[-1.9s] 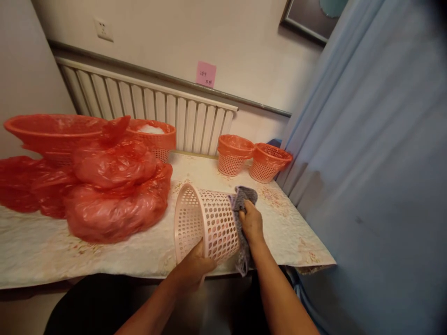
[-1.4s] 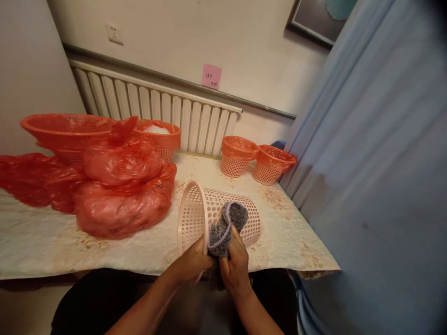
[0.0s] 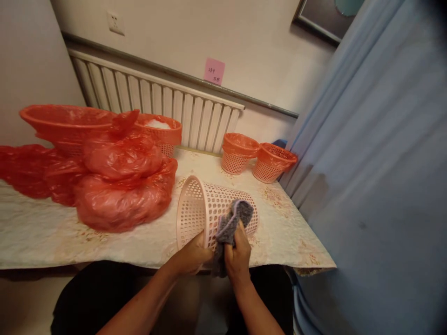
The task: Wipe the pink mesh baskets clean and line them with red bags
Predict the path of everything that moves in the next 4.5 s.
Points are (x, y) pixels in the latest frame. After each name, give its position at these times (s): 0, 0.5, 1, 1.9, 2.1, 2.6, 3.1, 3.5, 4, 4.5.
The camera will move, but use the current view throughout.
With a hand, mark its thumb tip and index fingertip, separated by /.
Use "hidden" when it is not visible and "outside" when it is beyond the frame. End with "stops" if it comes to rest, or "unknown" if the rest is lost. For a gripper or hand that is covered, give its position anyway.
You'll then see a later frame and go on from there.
gray cleaning cloth: (230, 230) (222, 219) (244, 218) (222, 219) (223, 220) (253, 223) (219, 222) (222, 221) (251, 221) (220, 223)
left hand: (218, 258)/(230, 230) (214, 273)/(226, 256) (221, 261)/(230, 220) (210, 277)/(226, 262) (219, 258)/(223, 223) (218, 255)/(228, 220) (215, 270)/(228, 244) (218, 263)/(225, 229) (222, 259)/(230, 224) (217, 259)/(224, 228)
right hand: (231, 240)/(228, 221) (220, 222)/(210, 197) (244, 208)/(238, 198) (220, 221)/(210, 197) (221, 226)/(212, 200) (257, 213)/(254, 208) (219, 233)/(207, 208) (220, 225)/(210, 200) (253, 208)/(249, 202) (218, 239)/(208, 213)

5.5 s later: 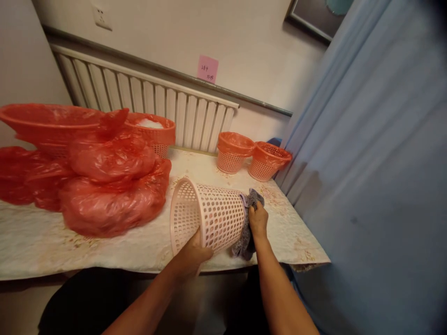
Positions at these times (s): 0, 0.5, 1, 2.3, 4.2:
gray cleaning cloth: (249, 222) (216, 230) (218, 221) stops
right hand: (252, 207)/(248, 204) (215, 245)/(205, 222) (215, 226)/(204, 200) (212, 223)/(202, 201) (216, 229)/(205, 204)

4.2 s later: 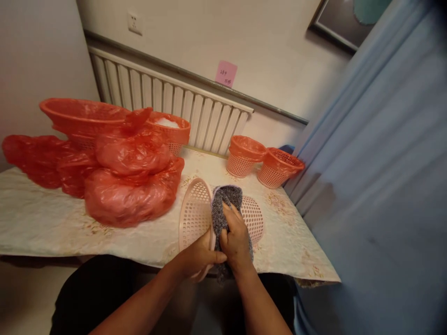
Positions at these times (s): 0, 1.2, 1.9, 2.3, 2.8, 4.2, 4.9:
gray cleaning cloth: (228, 223) (226, 225) (256, 231) (228, 231) (229, 224) (226, 225) (255, 229)
right hand: (227, 231)/(218, 204) (223, 223)/(217, 199) (261, 215)/(257, 208) (225, 249)/(221, 222) (225, 220)/(219, 196) (225, 222)/(217, 198) (259, 216)/(258, 207)

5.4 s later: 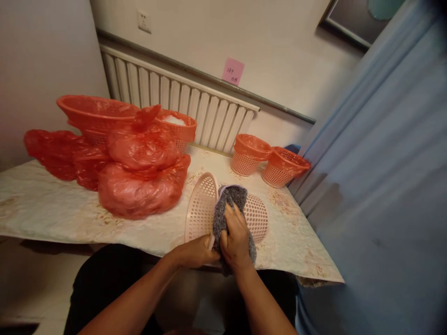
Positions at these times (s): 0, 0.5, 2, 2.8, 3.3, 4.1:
gray cleaning cloth: (231, 222) (234, 217) (243, 221) (257, 225) (233, 225) (230, 216)
left hand: (223, 257)/(233, 244) (231, 260)/(237, 230) (206, 269)/(227, 255) (227, 226)/(229, 216) (226, 248)/(233, 227) (226, 246)/(231, 223)
right hand: (227, 231)/(220, 205) (231, 218)/(224, 195) (239, 207)/(235, 191) (258, 214)/(258, 201) (231, 237)/(227, 212) (229, 214)/(224, 193)

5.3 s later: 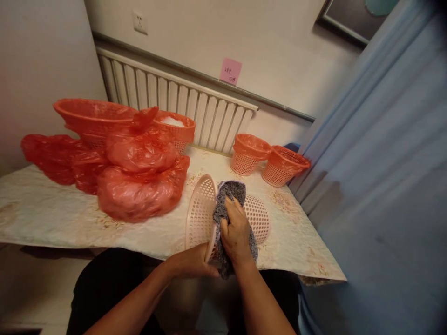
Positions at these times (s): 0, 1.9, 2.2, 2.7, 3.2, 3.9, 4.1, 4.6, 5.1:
pale pink mesh basket: (226, 219) (223, 230) (225, 234) (233, 233) (242, 223) (229, 214) (230, 212) (232, 213) (228, 211)
gray cleaning cloth: (231, 223) (241, 224) (249, 236) (279, 245) (268, 281) (221, 244) (227, 239) (217, 247) (219, 249)
left hand: (221, 279)/(232, 253) (222, 279)/(230, 259) (196, 219)/(194, 208) (194, 218)/(193, 223) (211, 241)/(210, 242) (208, 245)/(206, 250) (213, 241)/(209, 247) (217, 233)/(209, 247) (215, 252)/(210, 262)
right hand: (227, 219)/(221, 197) (239, 242)/(237, 218) (246, 253)/(245, 231) (275, 259)/(273, 241) (276, 249)/(272, 242) (219, 253)/(211, 245) (227, 250)/(219, 241) (211, 262)/(206, 242) (209, 255)/(207, 251)

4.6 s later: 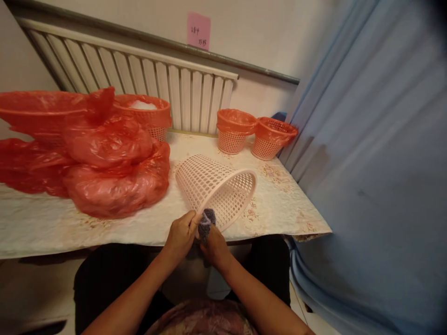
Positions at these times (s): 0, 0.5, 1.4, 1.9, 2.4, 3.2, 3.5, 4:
gray cleaning cloth: (207, 226) (210, 227) (209, 230) (208, 232) (207, 233) (280, 204) (211, 184) (242, 188)
left hand: (200, 214)/(194, 229) (203, 231)/(200, 241) (197, 221)/(193, 231) (198, 224)/(194, 233) (200, 229)/(196, 238) (192, 220)/(187, 228) (194, 219)/(194, 223) (192, 223)/(190, 229)

